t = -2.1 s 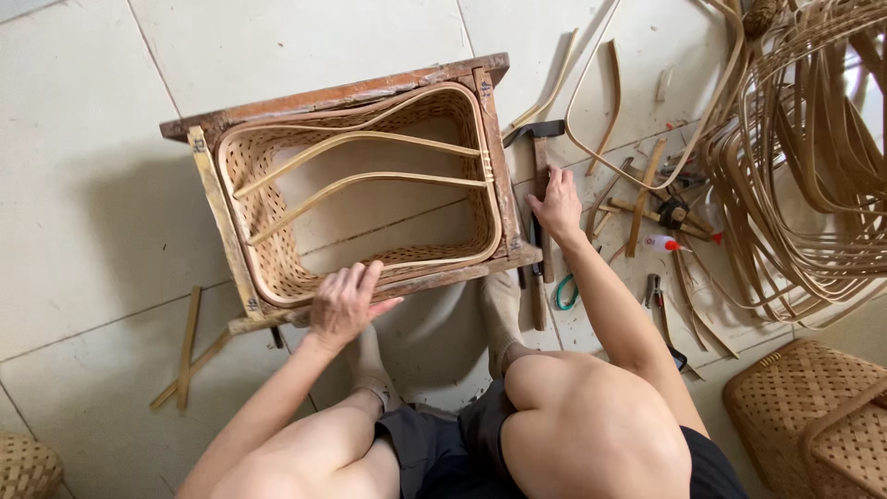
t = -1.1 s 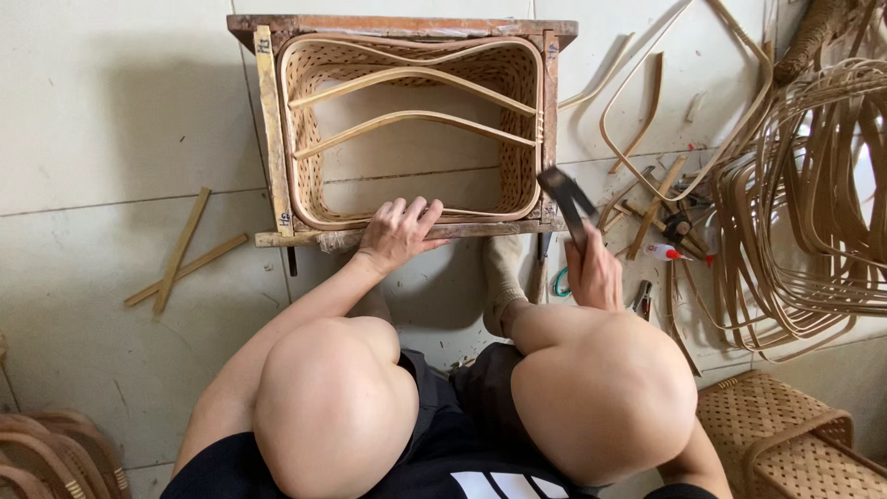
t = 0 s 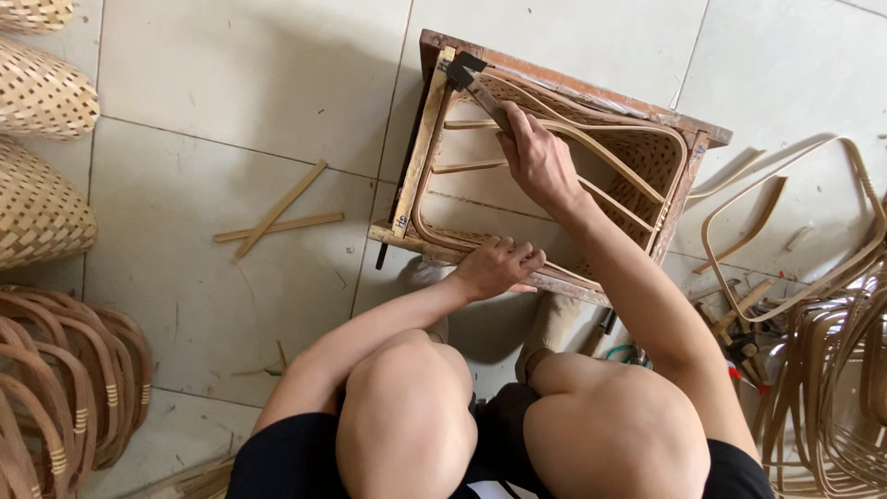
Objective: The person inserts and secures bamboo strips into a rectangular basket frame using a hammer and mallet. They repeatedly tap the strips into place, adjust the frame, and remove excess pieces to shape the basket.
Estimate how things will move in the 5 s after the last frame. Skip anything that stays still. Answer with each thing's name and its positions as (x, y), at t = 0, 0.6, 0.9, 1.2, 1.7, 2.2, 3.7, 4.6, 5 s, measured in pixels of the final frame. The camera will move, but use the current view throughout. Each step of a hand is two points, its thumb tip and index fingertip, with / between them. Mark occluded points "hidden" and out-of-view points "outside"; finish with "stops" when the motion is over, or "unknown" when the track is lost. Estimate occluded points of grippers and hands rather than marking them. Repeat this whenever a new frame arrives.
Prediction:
claw hammer with wooden handle: (499, 114) (472, 238) (537, 212) (699, 207) (651, 338) (665, 340) (693, 249) (721, 231) (708, 197)
left hand: (531, 290)/(536, 254) (526, 275)/(526, 253) (525, 290)/(527, 251) (520, 271)/(532, 245) (519, 290)/(532, 253) (531, 288)/(534, 249) (522, 159)/(530, 151) (595, 132)/(576, 71) (588, 133)/(569, 79)
right hand: (501, 133)/(507, 100) (482, 248)/(468, 210) (524, 220)/(520, 179) (681, 231)/(701, 199) (642, 362)/(661, 342) (651, 358)/(675, 336) (678, 271)/(704, 240) (705, 240)/(730, 218) (695, 225)/(723, 194)

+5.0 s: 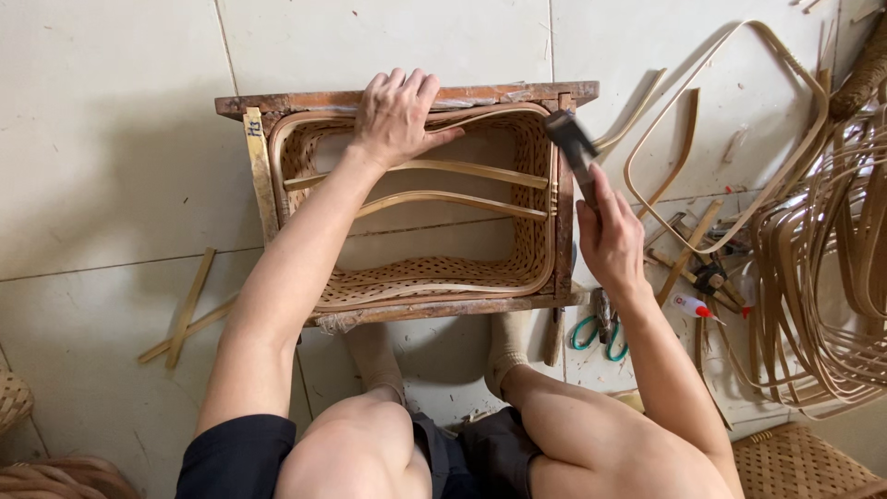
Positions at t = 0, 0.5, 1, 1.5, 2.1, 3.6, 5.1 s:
claw hammer with wooden handle: (586, 180) (586, 197) (590, 233) (594, 253) stops
pale curved bamboo strip: (635, 118) (635, 118) (635, 118) (635, 118) (635, 118) (722, 162) (513, 215)
left hand: (461, 141)/(425, 91) (468, 132)/(431, 85) (448, 301)/(435, 269) (290, 124)/(279, 116) (292, 124)/(284, 128) (468, 318)/(467, 282) (450, 126)/(445, 110)
right hand: (590, 207)/(603, 170) (588, 224)/(599, 185) (584, 241)/(606, 226) (610, 215)/(615, 206) (407, 131)/(409, 125) (633, 60)/(635, 71) (494, 118)/(505, 131)

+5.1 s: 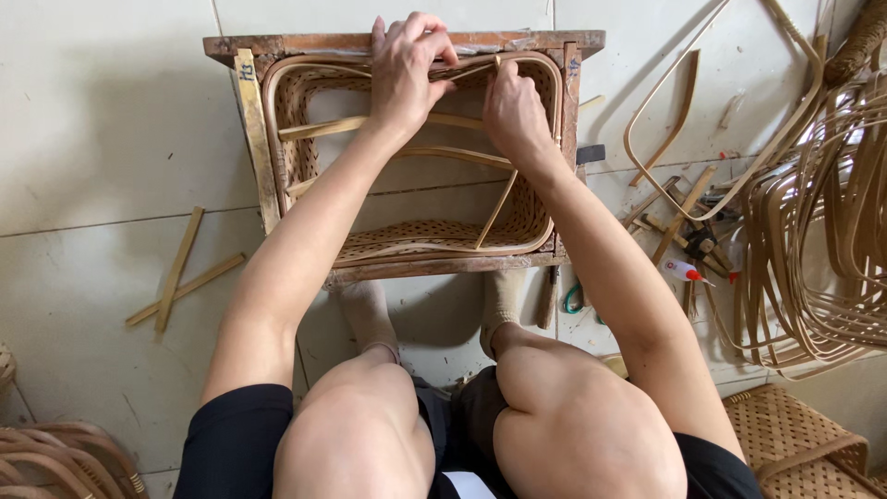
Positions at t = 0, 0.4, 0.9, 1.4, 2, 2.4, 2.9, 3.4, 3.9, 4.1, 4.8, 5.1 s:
pale curved bamboo strip: (513, 173) (514, 169) (651, 232) (625, 214) (625, 214) (625, 214) (625, 214) (625, 214) (639, 218) (660, 191) (520, 183) (519, 181)
long knife with wooden handle: (550, 284) (550, 284) (550, 284) (556, 264) (648, 41) outside outside (580, 210) (555, 288) stops
left hand: (449, 83)/(445, 64) (450, 78)/(441, 62) (431, 77)/(431, 69) (429, 69)/(420, 66) (431, 79)/(421, 75) (433, 79)/(422, 75) (436, 67)/(428, 63) (466, 284)/(463, 240) (468, 284)/(465, 245) (463, 287)/(463, 253) (477, 260)/(459, 219) (459, 88)/(457, 70)
right hand: (493, 75)/(504, 89) (500, 73)/(501, 80) (640, 134)/(647, 134) (566, 241)/(572, 233) (546, 45)/(545, 41) (520, 50)/(552, 47) (536, 5)/(566, 15) (588, 174)/(585, 177) (640, 134)/(645, 134) (655, 77)/(639, 84) (509, 84)/(507, 96) (503, 86)/(511, 99)

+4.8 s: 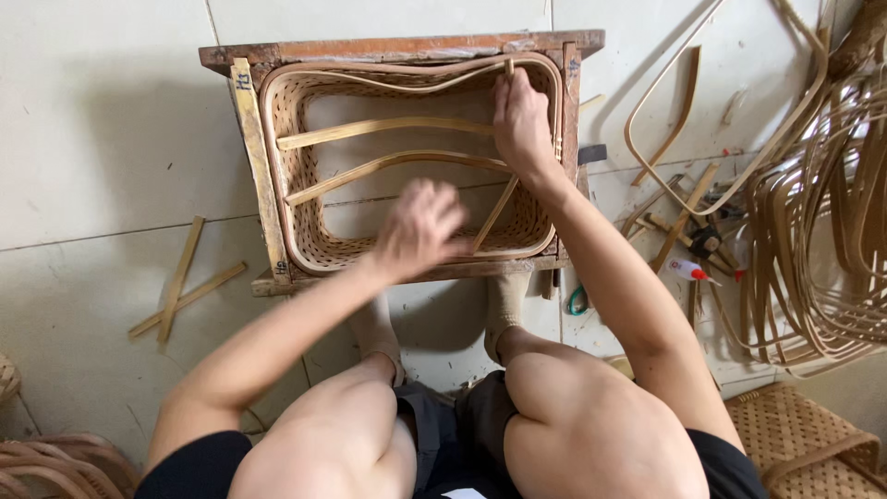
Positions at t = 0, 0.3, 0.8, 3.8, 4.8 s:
brown curved bamboo strip: (685, 115) (685, 115) (685, 115) (780, 100) (481, 179)
left hand: (475, 252)/(456, 211) (455, 82)/(452, 63) (453, 66)/(450, 66) (447, 284)/(429, 248) (432, 96)/(428, 73)
right hand: (504, 77)/(502, 89) (499, 78)/(506, 91) (492, 101)/(500, 92) (806, 41)/(802, 20) (465, 97)/(470, 99)

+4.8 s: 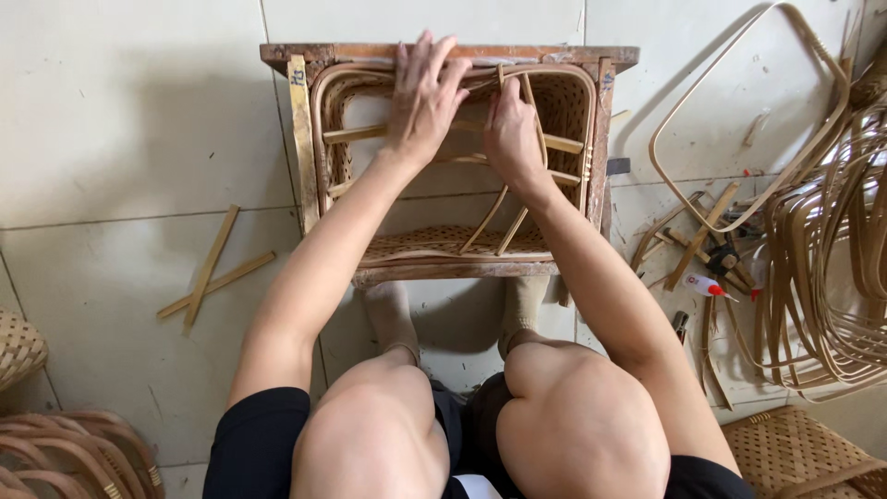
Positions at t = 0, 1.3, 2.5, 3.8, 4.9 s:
claw hammer with wooden handle: (607, 219) (607, 219) (607, 219) (652, 160) (546, 238)
left hand: (461, 91)/(460, 68) (416, 179)/(412, 158) (467, 85)/(449, 41) (479, 80)/(446, 51) (489, 81)/(456, 54)
right hand: (495, 93)/(499, 96) (447, 228)/(442, 190) (618, 183)/(642, 167) (628, 136)/(597, 92) (554, 264)/(517, 210)

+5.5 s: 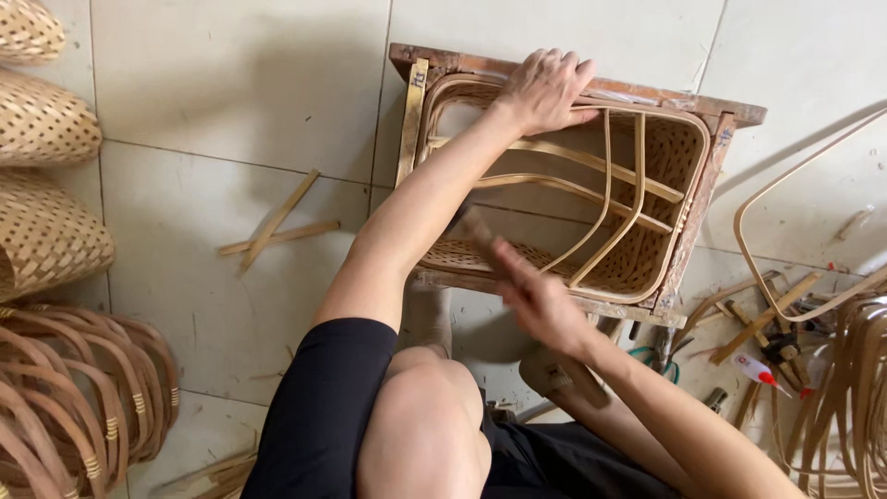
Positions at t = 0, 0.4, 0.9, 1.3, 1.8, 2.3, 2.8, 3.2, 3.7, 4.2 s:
claw hammer with wooden handle: (510, 277) (503, 292) (608, 268) (746, 208) (722, 192) stops
flat tan bamboo strip: (765, 317) (765, 317) (765, 317) (765, 317) (765, 317) (851, 240) (666, 207) (551, 198) stops
left hand: (594, 119)/(572, 84) (591, 124)/(568, 92) (579, 122)/(557, 85) (533, 113)/(532, 95) (538, 106)/(533, 94) (531, 110)/(532, 93) (538, 115)/(537, 100) (538, 110)/(542, 95) (533, 105)/(535, 96) (533, 104)/(535, 96)
right hand: (500, 289)/(494, 240) (506, 305)/(489, 256) (611, 298)/(596, 254) (722, 234)/(757, 205) (771, 243)/(779, 237) (861, 220)/(868, 224) (765, 81)/(728, 76) (571, 115)/(565, 116) (552, 132)/(558, 143) (546, 138)/(555, 142)

